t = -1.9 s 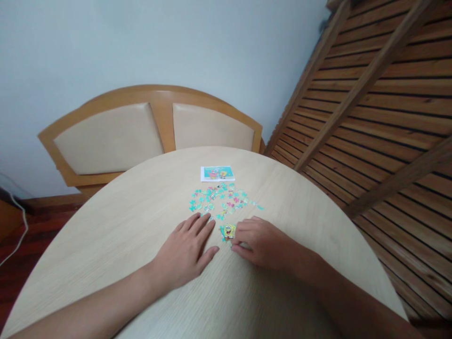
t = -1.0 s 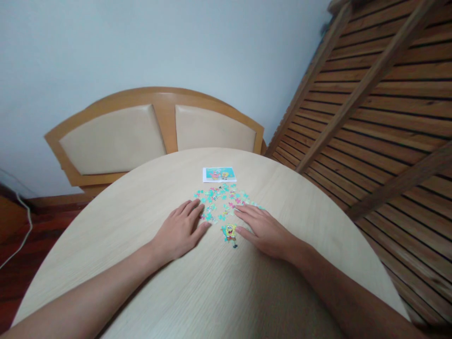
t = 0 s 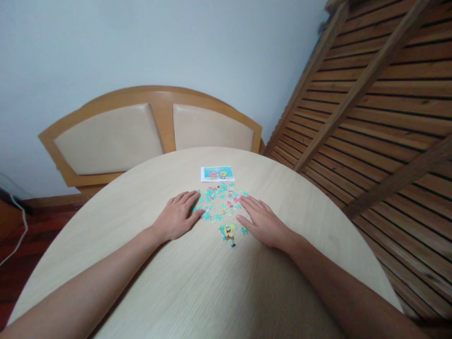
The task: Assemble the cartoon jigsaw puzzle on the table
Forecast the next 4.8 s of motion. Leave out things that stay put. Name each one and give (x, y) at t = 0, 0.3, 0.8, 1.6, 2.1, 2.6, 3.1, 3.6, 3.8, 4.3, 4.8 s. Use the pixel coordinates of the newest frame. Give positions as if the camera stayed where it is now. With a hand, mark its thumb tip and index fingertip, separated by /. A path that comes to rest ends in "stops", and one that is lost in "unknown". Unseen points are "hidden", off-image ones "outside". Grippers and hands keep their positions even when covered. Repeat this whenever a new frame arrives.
teal puzzle piece: hidden hidden hidden hidden hidden hidden hidden (260, 191) (274, 201) (254, 239) (239, 244)
left hand: (204, 210)/(201, 195) (205, 216)/(206, 200) (206, 217)/(207, 201) (207, 218)/(211, 204) (206, 218)/(210, 203) (206, 217)/(209, 203) (206, 217)/(208, 203) (205, 216)/(210, 205) (214, 232)/(224, 222) (220, 248)/(232, 240) (219, 250)/(231, 241)
right hand: (236, 217)/(237, 200) (237, 215)/(236, 201) (236, 215)/(234, 202) (226, 202)/(227, 189) (229, 196)/(230, 188) (227, 195)/(229, 187) (232, 187)/(235, 183) (264, 195)/(260, 195) (276, 203)/(275, 210) (264, 242)/(264, 252) (246, 236)/(239, 241)

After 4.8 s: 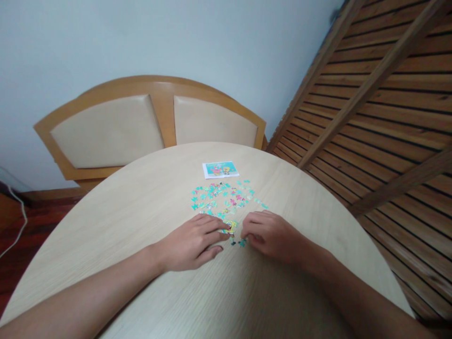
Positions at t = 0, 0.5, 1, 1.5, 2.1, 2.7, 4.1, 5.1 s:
teal puzzle piece: (242, 244) (239, 239) (240, 237) (241, 235) (239, 232) (238, 233) (238, 233) hidden
right hand: (250, 235)/(242, 240) (241, 243)/(238, 235) (241, 242)/(240, 234) (241, 242)/(240, 231) (238, 238)/(236, 229) (247, 232)/(246, 224) (246, 236)/(248, 229) (240, 238)/(240, 234)

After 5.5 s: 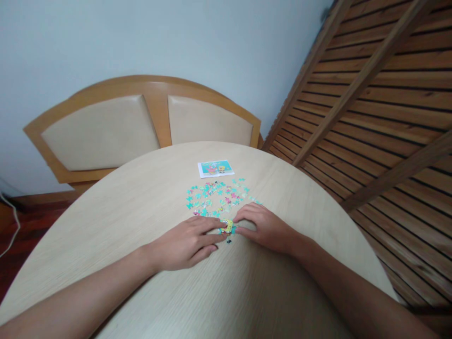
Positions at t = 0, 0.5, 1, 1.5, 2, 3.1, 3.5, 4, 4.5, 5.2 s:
assembled SpongeBob puzzle section: (228, 228) (228, 228) (228, 228) (227, 229) (231, 231) (236, 234) stops
white and teal puzzle piece: hidden hidden hidden hidden (207, 216) (215, 219) (221, 223) stops
left hand: (216, 248)/(231, 241) (216, 242)/(228, 226) (211, 225)/(213, 214) (202, 216)/(204, 208) (208, 221)/(211, 217) (212, 230)/(219, 226) (211, 223)/(218, 214) (208, 195)/(212, 180) (206, 198)/(209, 192) (196, 200)/(199, 195)
right hand: (235, 230)/(233, 225) (230, 233)/(223, 213) (235, 224)/(229, 212) (233, 238)/(223, 224) (235, 241)/(227, 226) (239, 245)/(233, 231) stops

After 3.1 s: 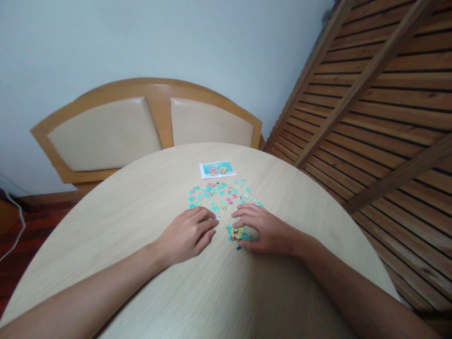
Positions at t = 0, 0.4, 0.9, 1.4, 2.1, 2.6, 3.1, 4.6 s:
pink and teal puzzle piece: hidden hidden hidden hidden hidden (208, 193) (218, 226) (219, 239)
left hand: (214, 230)/(220, 227) (212, 224)/(220, 215) (210, 196)/(213, 181) (208, 199)/(211, 192) (198, 200)/(201, 195) (203, 200)/(207, 191) (213, 235)/(218, 231) (221, 243)/(224, 233)
right hand: (241, 245)/(234, 232) (240, 245)/(234, 230) (239, 245)/(235, 230) (240, 245)/(234, 231) (240, 246)/(234, 230) (240, 246)/(234, 230) (240, 246)/(233, 230) (241, 255)/(233, 237)

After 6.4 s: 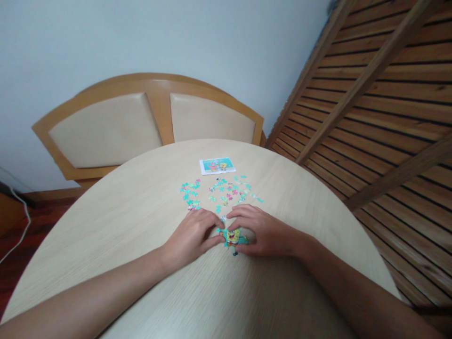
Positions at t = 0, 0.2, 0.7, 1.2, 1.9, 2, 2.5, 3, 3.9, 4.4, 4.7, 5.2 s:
white and teal puzzle piece: (222, 218) (222, 218) (216, 220) (211, 222) (211, 222) (211, 222) (214, 224) (218, 227) (219, 227) (220, 227) (220, 227) hidden
left hand: (226, 238)/(224, 231) (227, 239)/(222, 236) (219, 233)/(228, 223) (216, 226)/(219, 220) (214, 225)/(218, 219) (214, 225)/(218, 220) (215, 225)/(219, 220) (217, 227)/(223, 224) (216, 227)/(222, 224) (218, 232)/(224, 221) (215, 226)/(221, 214) (219, 246)/(227, 240)
right hand: (236, 252)/(229, 234) (236, 252)/(229, 235) (239, 252)/(232, 233) (241, 253)/(233, 235) (239, 260)/(230, 233) (239, 260)/(230, 232) (238, 261)/(229, 234) (236, 262)/(225, 235) (236, 262)/(227, 234) (245, 217)/(240, 205) (249, 213)/(240, 198) (251, 210)/(241, 202)

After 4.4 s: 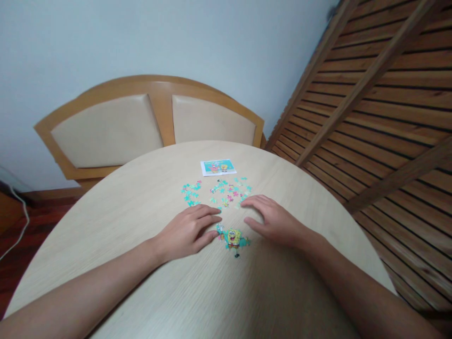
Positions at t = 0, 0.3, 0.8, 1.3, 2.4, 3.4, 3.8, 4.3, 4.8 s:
pale teal puzzle piece: hidden (240, 202) (242, 203) (244, 212) (233, 220) (230, 224) (231, 224) (230, 225) (229, 227)
left hand: (219, 233)/(225, 222) (216, 227)/(222, 216) (219, 248)/(227, 241) (219, 250)/(231, 241) stops
right hand: (245, 219)/(240, 207) (249, 215)/(240, 200) (251, 212)/(242, 203) (246, 213)/(241, 210) (233, 224)/(231, 214) (233, 221)/(229, 223) (233, 220)/(229, 222) (232, 226)/(228, 224) (232, 229)/(228, 228)

